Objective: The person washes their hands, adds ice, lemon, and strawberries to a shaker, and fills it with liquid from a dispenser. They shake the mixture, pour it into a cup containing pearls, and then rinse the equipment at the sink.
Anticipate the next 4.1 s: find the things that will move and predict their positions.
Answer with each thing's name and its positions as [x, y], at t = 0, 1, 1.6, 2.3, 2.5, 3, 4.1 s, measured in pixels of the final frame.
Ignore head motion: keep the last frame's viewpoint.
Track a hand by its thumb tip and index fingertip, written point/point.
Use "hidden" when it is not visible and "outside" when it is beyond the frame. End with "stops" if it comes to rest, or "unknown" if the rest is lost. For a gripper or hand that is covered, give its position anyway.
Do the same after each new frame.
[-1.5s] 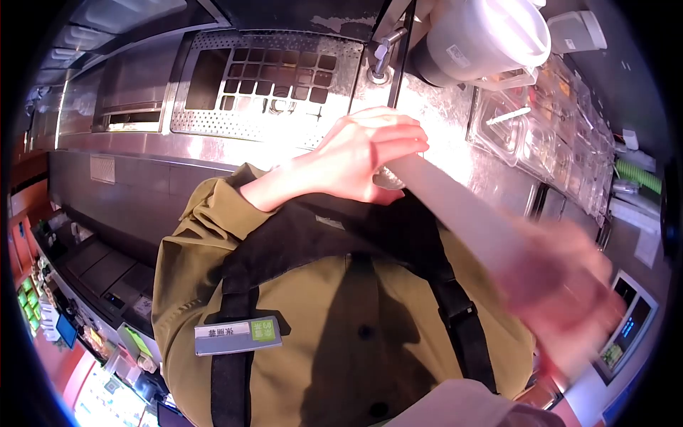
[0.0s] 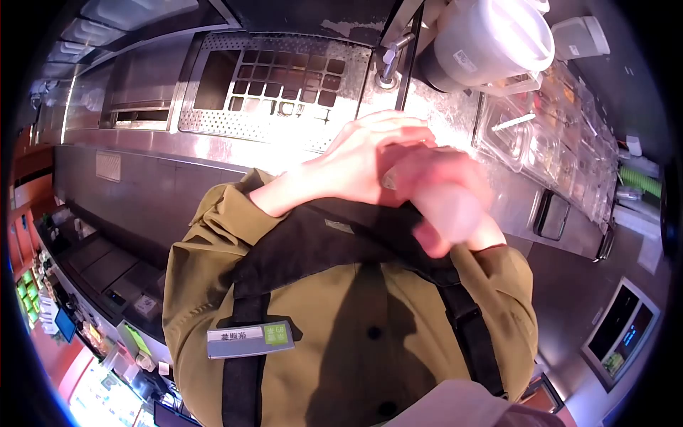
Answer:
white plastic muddler: [440, 205] [489, 209] [497, 210] [451, 189] [498, 216] [476, 205] [451, 208]
left hand: [407, 186]/[429, 147] [402, 189]/[432, 146] [401, 194]/[427, 149] [400, 195]/[425, 144] [398, 195]/[428, 147] [402, 193]/[427, 148] [403, 201]/[430, 150]
right hand: [462, 231]/[459, 197] [538, 305]/[538, 261] [483, 257]/[488, 176] [458, 247]/[456, 173] [501, 287]/[503, 204] [486, 265]/[495, 207] [473, 274]/[473, 212]

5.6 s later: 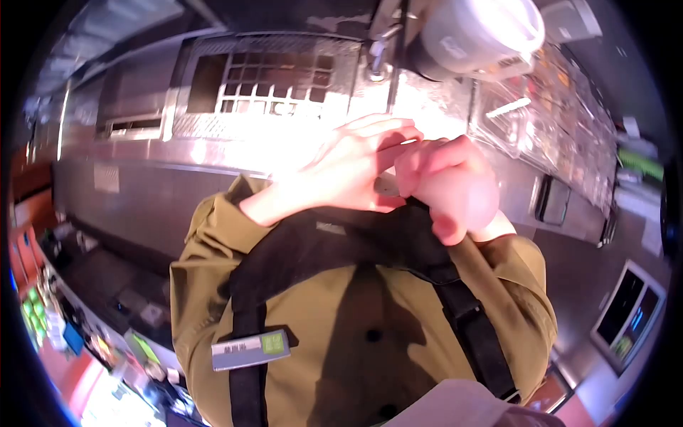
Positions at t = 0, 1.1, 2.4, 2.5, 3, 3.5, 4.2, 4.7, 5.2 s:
white plastic muddler: [454, 194] [503, 220] [495, 233] [471, 191] [478, 235] [478, 194] [477, 225] [489, 209] [462, 188]
right hand: [449, 223]/[449, 205] [462, 267]/[473, 229] [475, 261]/[478, 227] [456, 231]/[459, 200] [510, 275]/[505, 236] [468, 232]/[471, 178] [443, 233]/[444, 205] [459, 225]/[457, 214] [474, 240]/[462, 213]

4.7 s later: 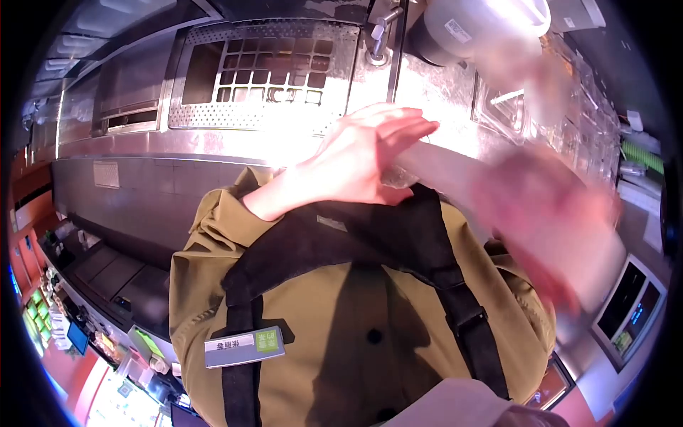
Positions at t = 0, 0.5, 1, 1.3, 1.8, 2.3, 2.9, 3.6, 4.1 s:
white plastic muddler: [502, 197] [471, 175] [504, 209] [499, 228] [497, 210] [463, 179] [470, 197] [468, 167] [513, 220]
left hand: [402, 185]/[431, 125] [402, 183]/[428, 124] [398, 189]/[430, 131] [397, 187]/[426, 129] [398, 190]/[426, 129] [397, 189]/[428, 126] [399, 192]/[430, 134] [397, 190]/[427, 132] [394, 209]/[432, 121]
right hand: [470, 215]/[468, 203] [488, 232]/[474, 202] [490, 207]/[465, 194] [547, 270]/[532, 247] [495, 332]/[523, 255] [421, 199]/[427, 169] [473, 288]/[482, 208] [487, 233]/[493, 147] [575, 372]/[605, 300]

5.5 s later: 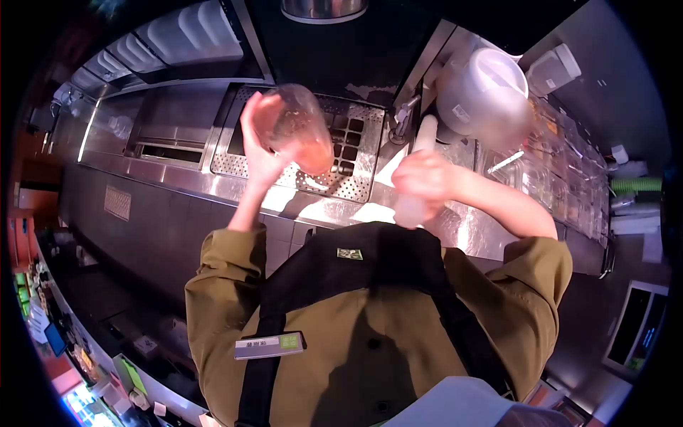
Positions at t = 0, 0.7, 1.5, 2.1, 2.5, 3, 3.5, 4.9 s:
white plastic muddler: [418, 171] [390, 150] [408, 152] stops
clear plastic shaker: [298, 128] [320, 71] [311, 57] [307, 67] [304, 70] [316, 68] [321, 74] hidden
left hand: [302, 143]/[261, 94] [336, 63]/[302, 16] [340, 47]/outside [339, 50]/[297, 1] [338, 49]/[296, 6] [342, 52]/[305, 4] [339, 73]/[290, 27] [548, 336]/[549, 338]
right hand: [408, 221]/[404, 193] [401, 173]/[388, 155] [402, 95]/[595, 42] [372, 195]/[375, 181] [439, 225]/[453, 218] [436, 232]/[446, 227] [436, 229]/[447, 226] [510, 336]/[512, 334]

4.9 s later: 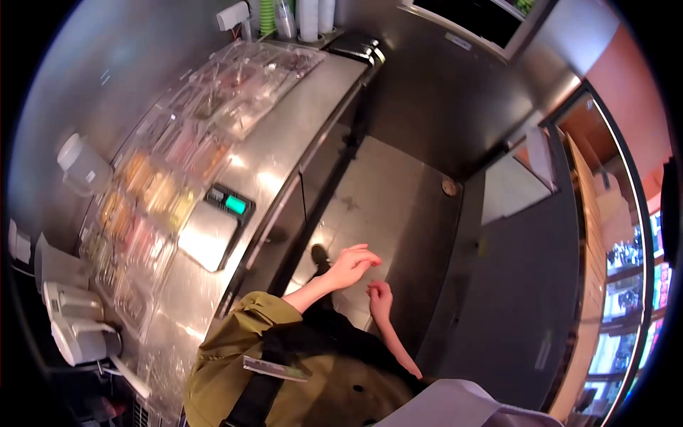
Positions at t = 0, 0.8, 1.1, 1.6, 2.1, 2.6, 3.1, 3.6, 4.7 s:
tall frosted square cup: hidden hidden outside outside outside [346, 17] [345, 36] [350, 40] [328, 40]
printed order sticker: hidden hidden hidden hidden [379, 19] [377, 56] [377, 52] [375, 53] [347, 46]
left hand: [371, 257]/[381, 248] outside outside outside outside [356, 20]/[347, 21] [359, 42]/[344, 39] [359, 44]/[356, 42] [344, 45]/[330, 45]
right hand: [374, 287]/[372, 283] [380, 14]/[381, 12] outside outside [371, 7]/[370, 6] [377, 52]/[377, 50] [376, 52]/[376, 50] [376, 52]/[377, 50] [342, 37]/[337, 32]

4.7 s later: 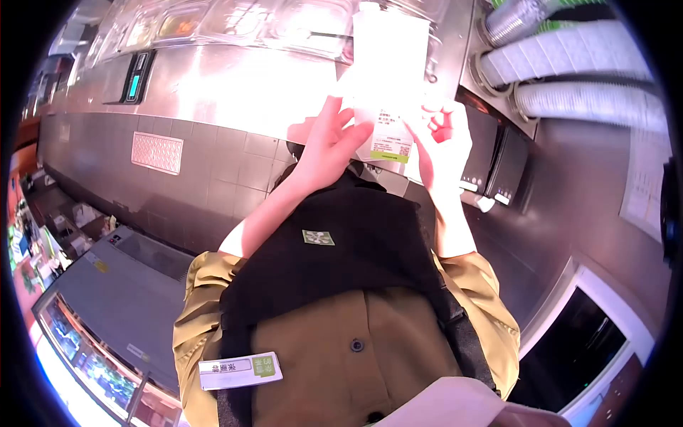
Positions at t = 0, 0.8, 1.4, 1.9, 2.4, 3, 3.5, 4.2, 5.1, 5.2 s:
tall frosted square cup: [388, 83] [259, 45] [233, 37] [221, 39] [245, 28] [263, 18] outside outside [213, 15] [216, 16]
printed order sticker: [391, 137] [256, 94] hidden hidden hidden hidden [277, 14] outside hidden hidden
clear topping container lid: hidden outside [431, 2] outside outside outside outside outside outside outside
black long-handled scoop: hidden hidden outside outside outside outside [405, 3] outside outside outside
left hand: [367, 128]/[361, 90] [224, 38]/[253, 41] [195, 30]/[237, 22] [188, 25]/[220, 26] [211, 15]/[241, 22] outside/[261, 10] outside outside [190, 12]/[202, 12] [194, 16]/[203, 14]
right hand: [406, 118]/[427, 103] outside [430, 2]/outside outside [402, 3]/[408, 9] [413, 1]/[415, 4] [420, 5]/[417, 8] outside outside [420, 3]/outside

